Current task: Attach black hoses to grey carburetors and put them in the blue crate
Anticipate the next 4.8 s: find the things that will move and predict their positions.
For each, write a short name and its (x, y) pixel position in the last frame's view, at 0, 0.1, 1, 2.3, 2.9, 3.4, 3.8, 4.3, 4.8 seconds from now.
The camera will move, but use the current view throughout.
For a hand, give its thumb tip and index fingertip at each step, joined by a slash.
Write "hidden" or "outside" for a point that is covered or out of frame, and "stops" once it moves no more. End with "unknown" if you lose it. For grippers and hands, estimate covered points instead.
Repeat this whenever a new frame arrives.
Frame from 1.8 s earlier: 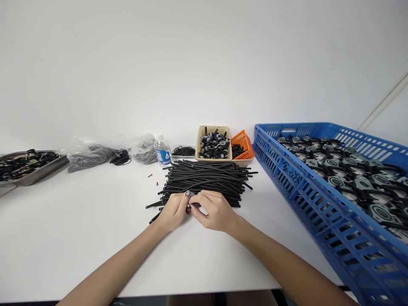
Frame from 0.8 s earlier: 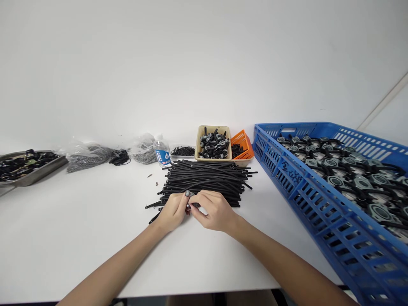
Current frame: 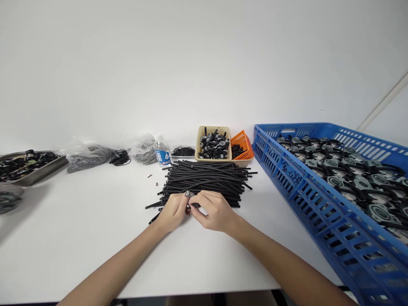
grey carburetor: (8, 199) (8, 199) (8, 199) (204, 265) (214, 250) (196, 217) (193, 215) stops
metal cap with black rubber elbow: hidden hidden (201, 190) (217, 180) (223, 175) (217, 183) (209, 188) stops
left hand: (189, 193)/(189, 212) (189, 193)/(189, 213) (178, 189)/(180, 204) (202, 207)/(191, 222) (222, 235)/(214, 199) (211, 226)/(211, 202) (210, 218)/(203, 194) (210, 222)/(204, 194) (209, 218)/(202, 187)
right hand: (192, 204)/(191, 208) (193, 204)/(191, 209) (202, 193)/(199, 194) (215, 172)/(224, 180) (224, 162)/(230, 173) (214, 174)/(224, 181) (204, 188)/(209, 189) (206, 192)/(206, 193) (205, 197)/(203, 195)

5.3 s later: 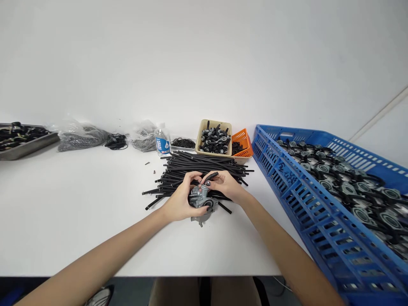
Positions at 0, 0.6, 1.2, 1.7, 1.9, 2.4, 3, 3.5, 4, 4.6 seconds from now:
right hand: (204, 185)/(202, 184) (203, 185)/(203, 183) (203, 184)/(201, 182) (206, 184)/(202, 183) (204, 187)/(203, 184) (206, 182)/(203, 187) (206, 191)/(201, 187) (206, 191)/(200, 186) (206, 193)/(197, 187) (205, 190)/(200, 189)

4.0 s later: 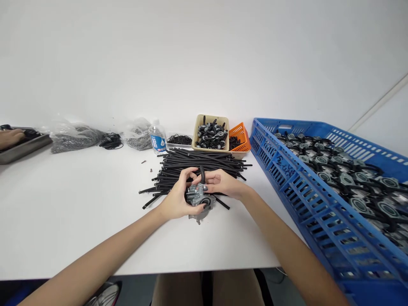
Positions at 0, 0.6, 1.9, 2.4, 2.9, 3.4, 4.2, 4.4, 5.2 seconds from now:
grey carburetor: (198, 199) (198, 199) (199, 203) (199, 208) (197, 209) (197, 210) (197, 209) (197, 209) (201, 202)
left hand: (204, 204)/(198, 170) (204, 203)/(198, 170) (203, 203)/(198, 167) (205, 209)/(198, 165) (206, 211)/(199, 162) (204, 212)/(198, 162) (205, 211)/(198, 160) (205, 211)/(198, 160) (188, 189)/(209, 179)
right hand: (202, 190)/(194, 185) (201, 187)/(197, 187) (199, 189)/(194, 186) (199, 181)/(201, 180) (203, 187)/(199, 185) (202, 186)/(199, 187) (204, 187)/(202, 185) (204, 188)/(202, 184) (201, 184)/(200, 176)

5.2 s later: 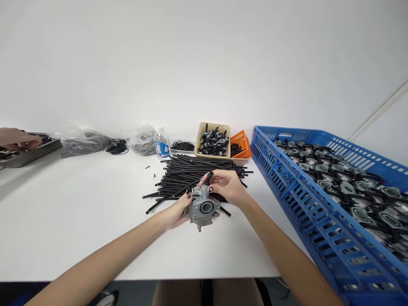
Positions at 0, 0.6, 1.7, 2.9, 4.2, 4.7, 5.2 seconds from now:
grey carburetor: (203, 208) (204, 210) (178, 171) (178, 173) (169, 179) (173, 177) (177, 178)
metal cap with black rubber elbow: (208, 180) (213, 184) (171, 146) (169, 148) (160, 156) (165, 154) (171, 154)
black hose: hidden (202, 180) (282, 166) (230, 182) (220, 202) (216, 177) (212, 169)
left hand: (191, 195)/(211, 185) (198, 204)/(210, 186) (175, 166)/(179, 158) (176, 168)/(173, 161) (170, 180)/(159, 168) (174, 179)/(167, 166) (177, 179)/(169, 165)
right hand: (204, 190)/(203, 183) (223, 167)/(217, 165) (254, 150)/(258, 144) (195, 185)/(196, 186) (187, 190)/(195, 195) (194, 187)/(198, 181) (193, 186)/(207, 183)

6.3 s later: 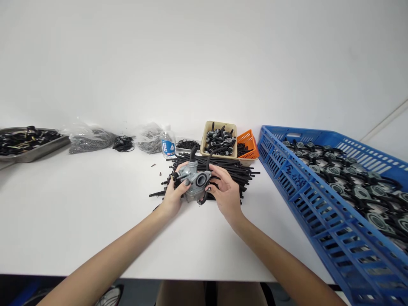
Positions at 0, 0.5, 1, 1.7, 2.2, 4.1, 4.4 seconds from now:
grey carburetor: (194, 181) (195, 190) (189, 182) (181, 171) (181, 172) (193, 183) (202, 197)
metal cap with black rubber elbow: (193, 155) (199, 161) (194, 157) (186, 151) (186, 150) (194, 156) (210, 169)
black hose: (208, 167) (204, 203) (197, 193) (189, 180) (192, 179) (197, 188) (203, 209)
left hand: (190, 179)/(192, 164) (185, 169)/(200, 181) unknown
right hand: (205, 185)/(209, 167) (202, 203)/(205, 161) (205, 191)/(208, 160) (195, 196)/(192, 194) (203, 184)/(202, 190) (209, 176)/(205, 172) (218, 170)/(212, 166)

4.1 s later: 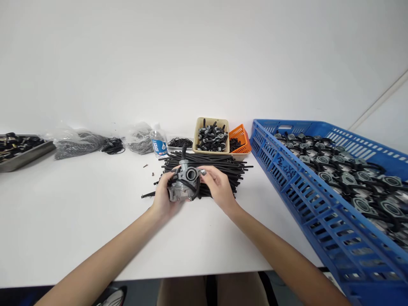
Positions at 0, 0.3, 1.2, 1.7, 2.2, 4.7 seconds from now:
grey carburetor: (184, 182) (194, 195) (195, 204) (181, 176) (225, 171) hidden
metal cap with black rubber elbow: (184, 154) (201, 166) (207, 174) (175, 148) (230, 136) hidden
black hose: (189, 186) (195, 207) (193, 218) (196, 190) (252, 180) hidden
left hand: (177, 172)/(185, 167) (185, 175)/(200, 178) (184, 174)/(205, 187) (176, 176)/(173, 163) (185, 178)/(180, 153) (202, 202)/(207, 203)
right hand: (199, 174)/(197, 170) (208, 166)/(202, 164) (207, 172)/(200, 173) (182, 206)/(193, 157) (217, 192)/(248, 152) (262, 234)/(252, 227)

